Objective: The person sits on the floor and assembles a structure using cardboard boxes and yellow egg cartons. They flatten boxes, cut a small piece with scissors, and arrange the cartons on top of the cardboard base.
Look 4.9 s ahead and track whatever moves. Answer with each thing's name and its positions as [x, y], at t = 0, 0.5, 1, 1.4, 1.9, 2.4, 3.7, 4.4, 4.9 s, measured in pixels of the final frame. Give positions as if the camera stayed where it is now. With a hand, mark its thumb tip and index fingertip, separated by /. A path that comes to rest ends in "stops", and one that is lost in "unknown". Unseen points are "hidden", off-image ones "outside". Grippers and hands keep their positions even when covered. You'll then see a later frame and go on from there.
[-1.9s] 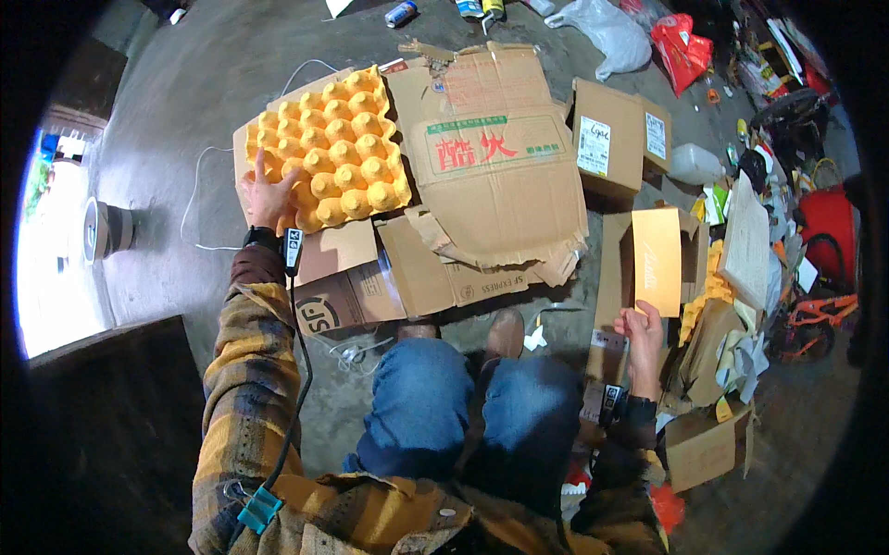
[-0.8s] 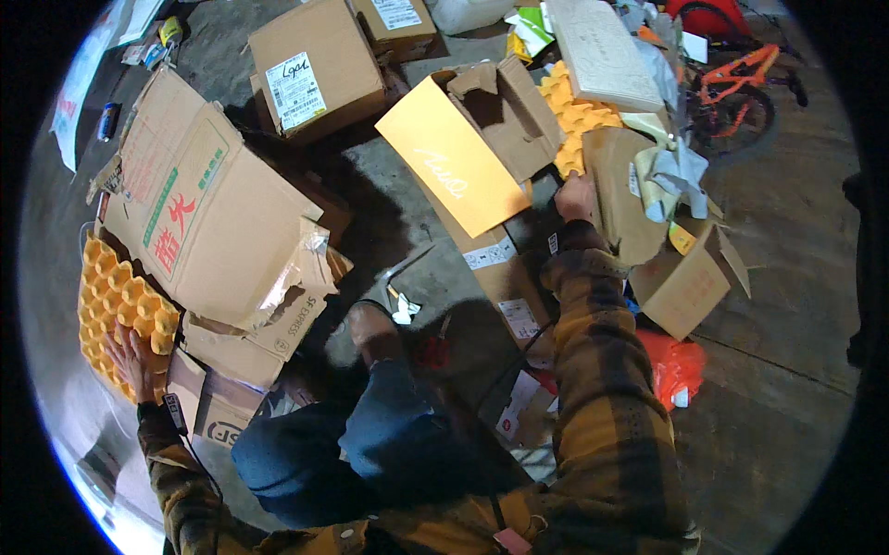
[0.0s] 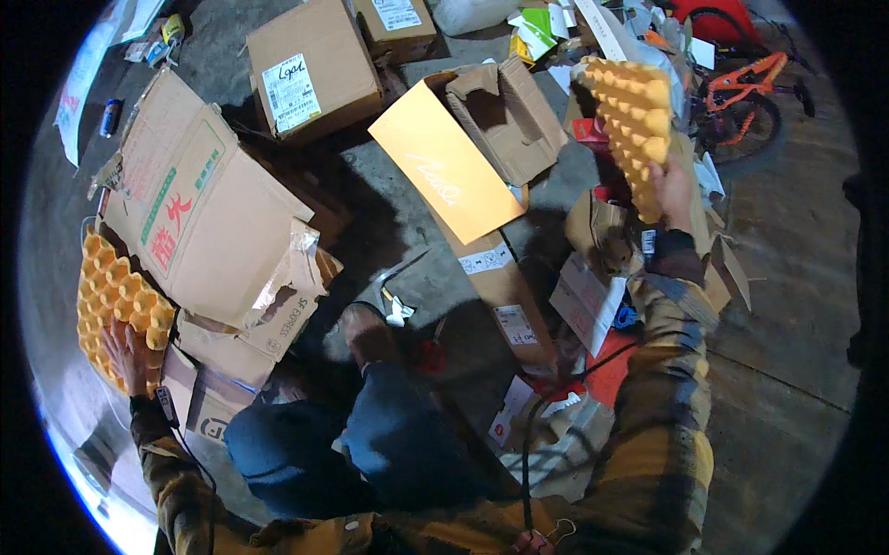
yellow egg tray: [122, 311] [122, 311] [132, 301] [136, 299] [134, 322] [148, 324] [137, 340] stops
yellow egg tray: [632, 128] [729, 148] [257, 113] [212, 168] [209, 160] [192, 213] [183, 232] [183, 232] [183, 225]
left hand: [124, 336]/[120, 319] [131, 318]/[105, 311] [125, 373]/[120, 385] [129, 372]/[139, 364] [126, 398]/[131, 387] [133, 395]/[141, 389] [146, 312]/[133, 298] stops
right hand: [652, 162]/[660, 155] [786, 215]/[781, 199] [363, 59]/[344, 43] [253, 104]/[249, 103] [263, 97]/[254, 95] [219, 146]/[217, 147] [196, 241]/[167, 218] [195, 238]/[165, 218] [151, 236]/[144, 200]

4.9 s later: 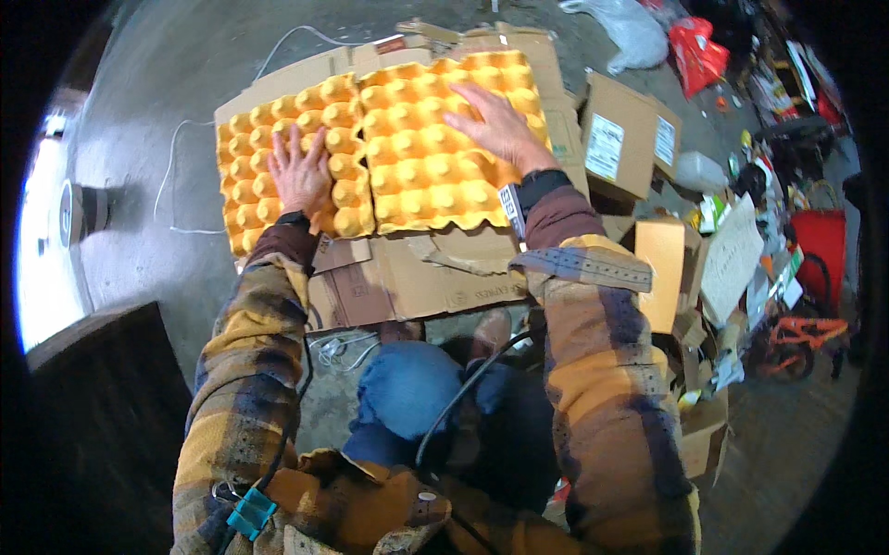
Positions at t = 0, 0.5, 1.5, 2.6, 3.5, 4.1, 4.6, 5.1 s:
small brown cardboard box with red-and-white tape: [692, 264] [692, 264] [692, 264] [681, 273] [702, 422] [663, 361] [452, 65] [298, 70]
left hand: [324, 154]/[322, 131] [296, 140]/[291, 110] [261, 233]/[264, 193] [403, 220]/[431, 177] [659, 410]/[664, 389] [648, 366]/[641, 335] [407, 111]/[417, 104] [260, 165]/[274, 111]
right hand: [447, 122]/[454, 88] [639, 356]/[632, 353] [556, 373]/[570, 370] [664, 295]/[665, 299] [679, 425]/[681, 416] [633, 423]/[644, 405] [520, 471]/[521, 471] [509, 405]/[507, 404]

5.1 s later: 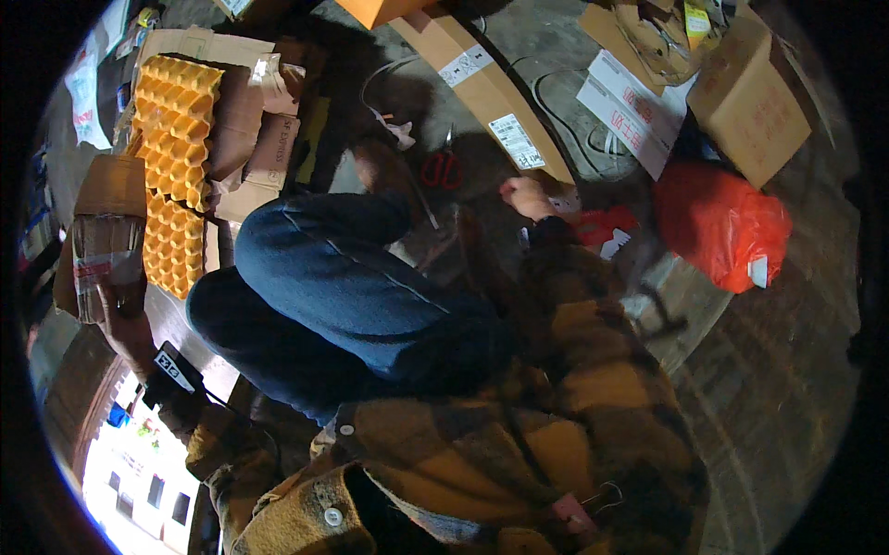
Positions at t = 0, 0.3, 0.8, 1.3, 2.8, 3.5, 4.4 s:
small brown cardboard box with red-and-white tape: [106, 239] [125, 233] [157, 175] [278, 44] [337, 61] [296, 46] [394, 37]
red-handled scissors: [442, 166] [444, 166] [463, 162] [488, 332] [418, 233] [485, 22] [505, 15]
left hand: [123, 290]/[103, 276] [137, 286]/[119, 275] [107, 266]/[119, 228] [174, 107]/[201, 61] [260, 112]/[280, 69] [142, 150]/[197, 85] [271, 140]/[246, 59]
right hand: [503, 192]/[503, 192] [438, 175]/[448, 174] [463, 162]/[474, 160] [440, 253]/[468, 152] [404, 153]/[446, 150] outside outside

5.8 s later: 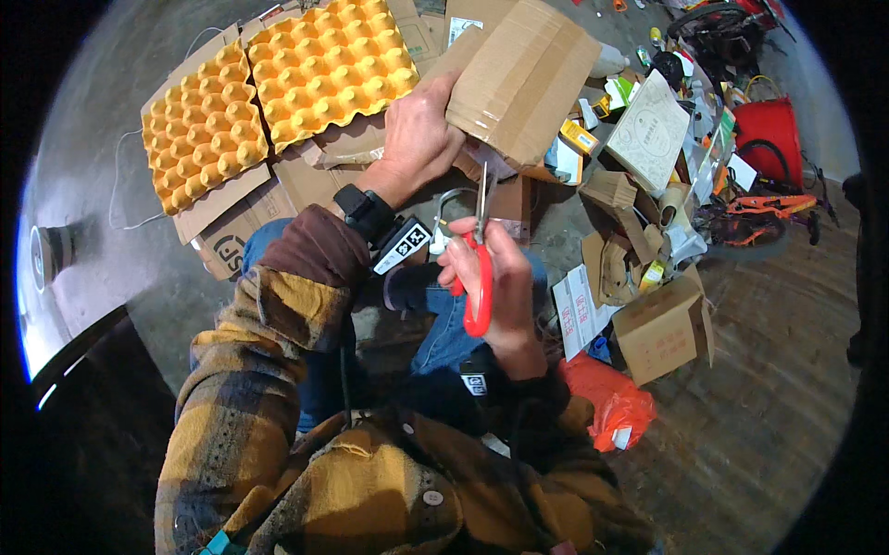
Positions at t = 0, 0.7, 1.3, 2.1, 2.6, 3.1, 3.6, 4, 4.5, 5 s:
small brown cardboard box with red-and-white tape: [517, 86] [497, 87] [486, 110] [482, 157] [482, 136] [487, 133] [493, 138] [492, 145] [506, 134] [522, 132]
red-handled scissors: [476, 271] [474, 250] [529, 249] [566, 260] [620, 283] hidden hidden hidden hidden hidden
left hand: [454, 118]/[462, 72] [457, 123]/[465, 68] [452, 144]/[482, 85] [472, 163]/[520, 132] [445, 127]/[490, 87] [426, 93]/[458, 72] [449, 125]/[491, 90] [474, 138]/[510, 104] [473, 133]/[494, 103] [469, 134]/[498, 87]
right hand: [453, 237]/[450, 229] [472, 205]/[453, 221] [554, 201]/[497, 220] [594, 208]/[531, 231] [633, 271]/[613, 258] [493, 278]/[499, 280] [528, 204]/[566, 169] [528, 159]/[545, 149] [543, 148]/[551, 141] [566, 167]/[580, 147]

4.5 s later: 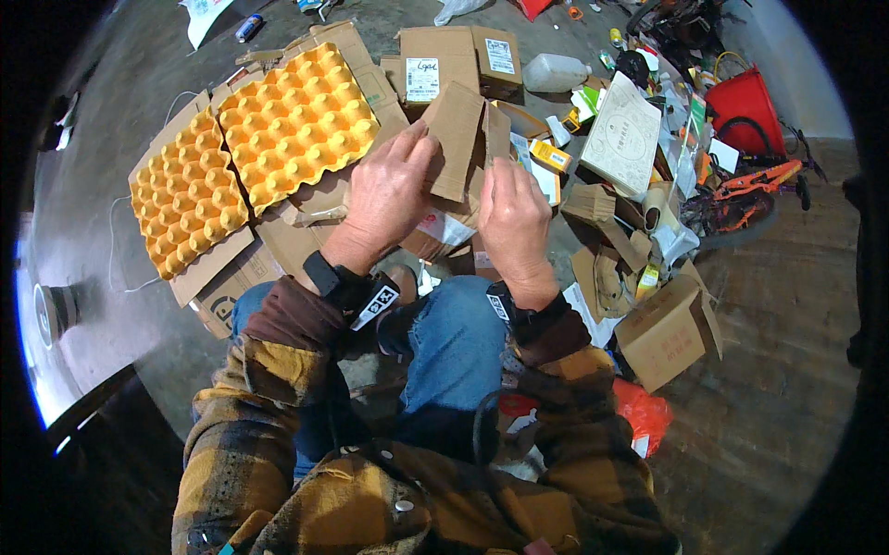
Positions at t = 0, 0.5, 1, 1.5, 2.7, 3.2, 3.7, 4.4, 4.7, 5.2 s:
small brown cardboard box with red-and-white tape: [451, 166] [467, 162] [437, 105] [455, 161] [468, 154] [469, 157] [479, 195] [482, 148] [482, 125] [453, 141]
left hand: [421, 171]/[435, 139] [418, 173]/[437, 122] [370, 111]/[370, 82] [376, 138]/[384, 97] [441, 186]/[431, 132] [429, 179]/[434, 136] [448, 149]/[440, 126] [461, 181]/[409, 107] [409, 152]/[410, 93] [439, 170]/[433, 109]
right hand: [491, 174]/[497, 165] [515, 188]/[525, 166] [581, 168]/[564, 158] [528, 167]/[527, 150] [496, 201]/[494, 141] [501, 204]/[479, 161] [526, 214]/[517, 174] [530, 174]/[542, 132] [539, 176]/[549, 134] [469, 198]/[463, 149]

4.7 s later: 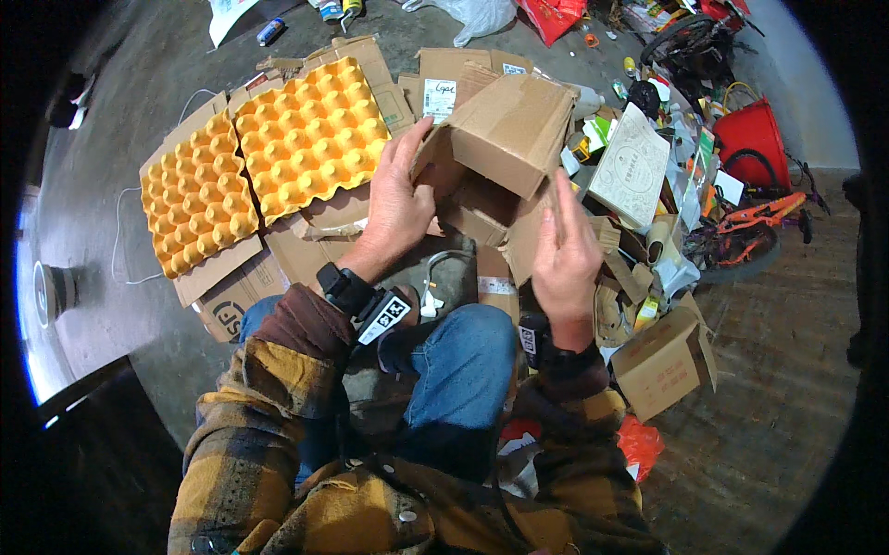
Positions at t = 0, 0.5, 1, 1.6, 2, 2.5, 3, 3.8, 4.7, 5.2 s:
small brown cardboard box with red-and-white tape: [497, 160] [468, 173] [454, 201] [489, 215] [473, 214] [451, 197] [406, 205] [461, 155] [268, 104] [288, 215]
left hand: [424, 179]/[430, 121] [452, 200]/[451, 139] [445, 198]/[442, 174] [422, 178]/[400, 148] [418, 179]/[400, 152] [436, 191]/[435, 154] [375, 124]/[337, 101] [419, 124]/[450, 133] [187, 204]/[222, 175] [172, 280]/[164, 270]
right hand: [549, 214]/[563, 173] [480, 230]/[478, 183] [500, 216]/[496, 191] [570, 200]/[579, 188] [525, 234]/[534, 212] [467, 144]/[472, 125] [562, 157]/[542, 144] [447, 213]/[473, 186] outside [420, 209]/[441, 183]

